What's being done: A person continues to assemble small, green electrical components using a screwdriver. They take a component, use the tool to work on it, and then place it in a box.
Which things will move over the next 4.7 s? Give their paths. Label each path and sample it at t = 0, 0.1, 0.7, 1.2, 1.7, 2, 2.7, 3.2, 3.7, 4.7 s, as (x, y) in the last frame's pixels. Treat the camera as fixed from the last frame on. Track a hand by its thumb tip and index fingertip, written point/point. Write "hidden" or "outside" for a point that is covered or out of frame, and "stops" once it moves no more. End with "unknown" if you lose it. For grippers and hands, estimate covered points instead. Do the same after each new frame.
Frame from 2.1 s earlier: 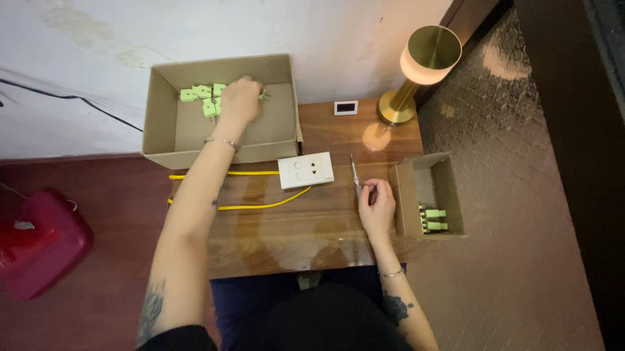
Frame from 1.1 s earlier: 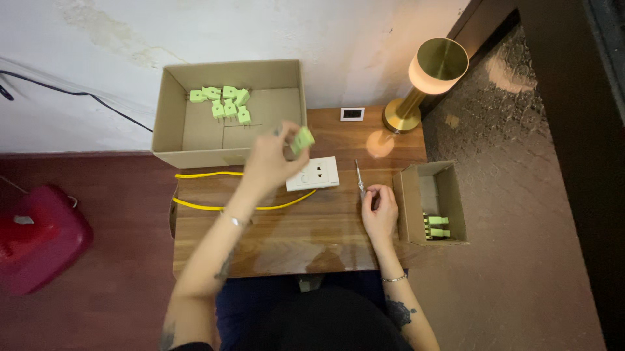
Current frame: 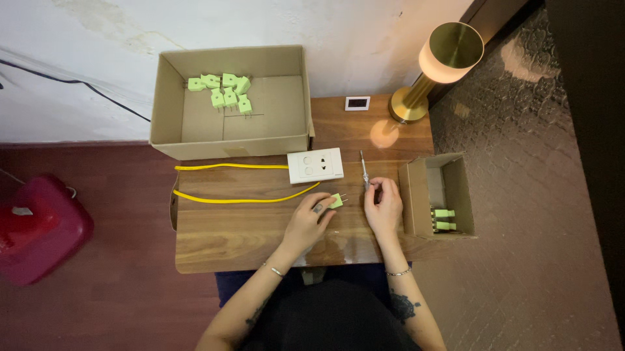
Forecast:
clear-handled screwdriver: (365, 175) (365, 175) (365, 175) (366, 176) (368, 189) (361, 193) (353, 191) (351, 191) (349, 191) (340, 194)
right hand: (372, 187)/(372, 183) (372, 187)/(372, 183) (369, 186)/(372, 183) (366, 187)/(373, 186) (363, 191)/(371, 188) (352, 194)/(361, 190) (340, 190)/(351, 188) (338, 191)/(350, 189) (336, 193)/(348, 189) (332, 197)/(336, 194)

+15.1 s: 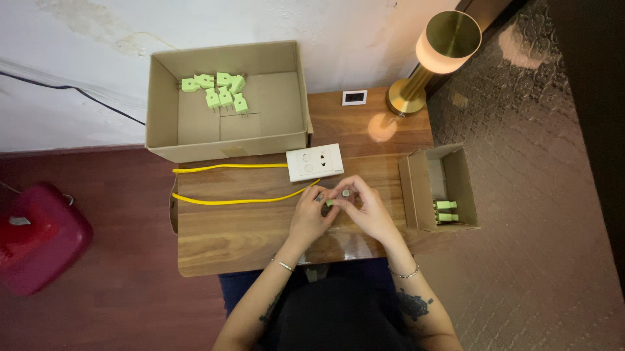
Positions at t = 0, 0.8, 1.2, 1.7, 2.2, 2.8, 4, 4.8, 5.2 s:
clear-handled screwdriver: (343, 195) (342, 196) (341, 191) (338, 195) (340, 191) (341, 191) (341, 187) (341, 189) (356, 186)
right hand: (330, 202)/(333, 188) (330, 203)/(334, 188) (341, 193)/(330, 186) (330, 201)/(332, 192) (330, 200)/(334, 182) (340, 195)/(330, 188) (336, 197)/(333, 174) (337, 194)/(335, 180) (353, 191)/(353, 178)

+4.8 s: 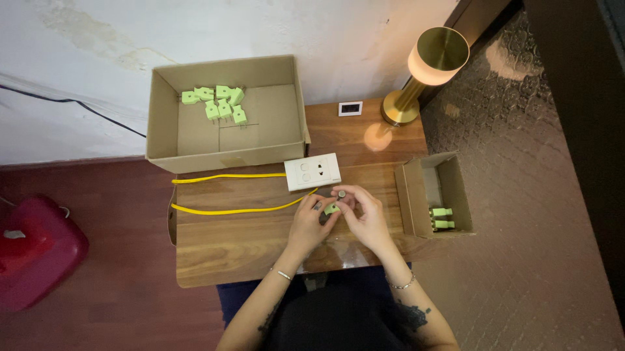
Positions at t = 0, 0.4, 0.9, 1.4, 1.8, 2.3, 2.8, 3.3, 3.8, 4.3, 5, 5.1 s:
clear-handled screwdriver: (339, 197) (353, 195) (371, 177) (363, 170) stops
green plug cover: hidden hidden hidden hidden hidden hidden hidden hidden (331, 213) (331, 214) (341, 197) (340, 197)
left hand: (339, 213)/(335, 200) (339, 212)/(335, 201) (338, 212)/(334, 200) (338, 212)/(334, 200) (338, 214)/(336, 200) (334, 213)/(333, 196) (331, 223)/(331, 206) stops
right hand: (335, 202)/(333, 189) (350, 199)/(350, 186) (370, 183)/(373, 178) (366, 191)/(365, 184) (354, 205)/(346, 200) (353, 203)/(349, 195) (349, 203)/(346, 200) (339, 218)/(338, 207) (336, 224)/(336, 210) (336, 223)/(337, 209) (347, 205)/(348, 191) (346, 204)/(346, 190)

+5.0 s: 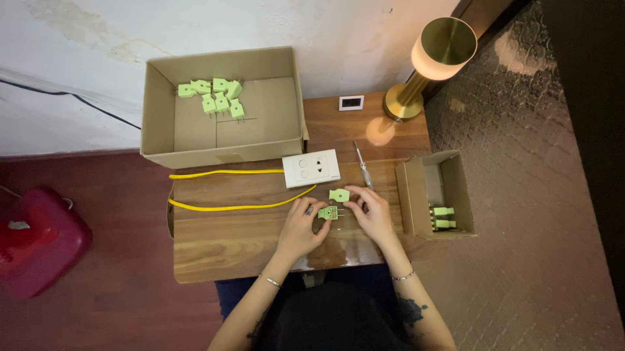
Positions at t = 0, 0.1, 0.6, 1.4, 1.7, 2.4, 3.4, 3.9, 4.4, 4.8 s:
right hand: (346, 203)/(347, 189) (345, 202)/(345, 188) (345, 204)/(344, 193) (343, 203)/(337, 198) (343, 202)/(338, 196) (350, 200)/(347, 197) (345, 209)/(344, 209) (352, 202)/(351, 201) (350, 203)/(351, 201) (342, 219)/(342, 212)

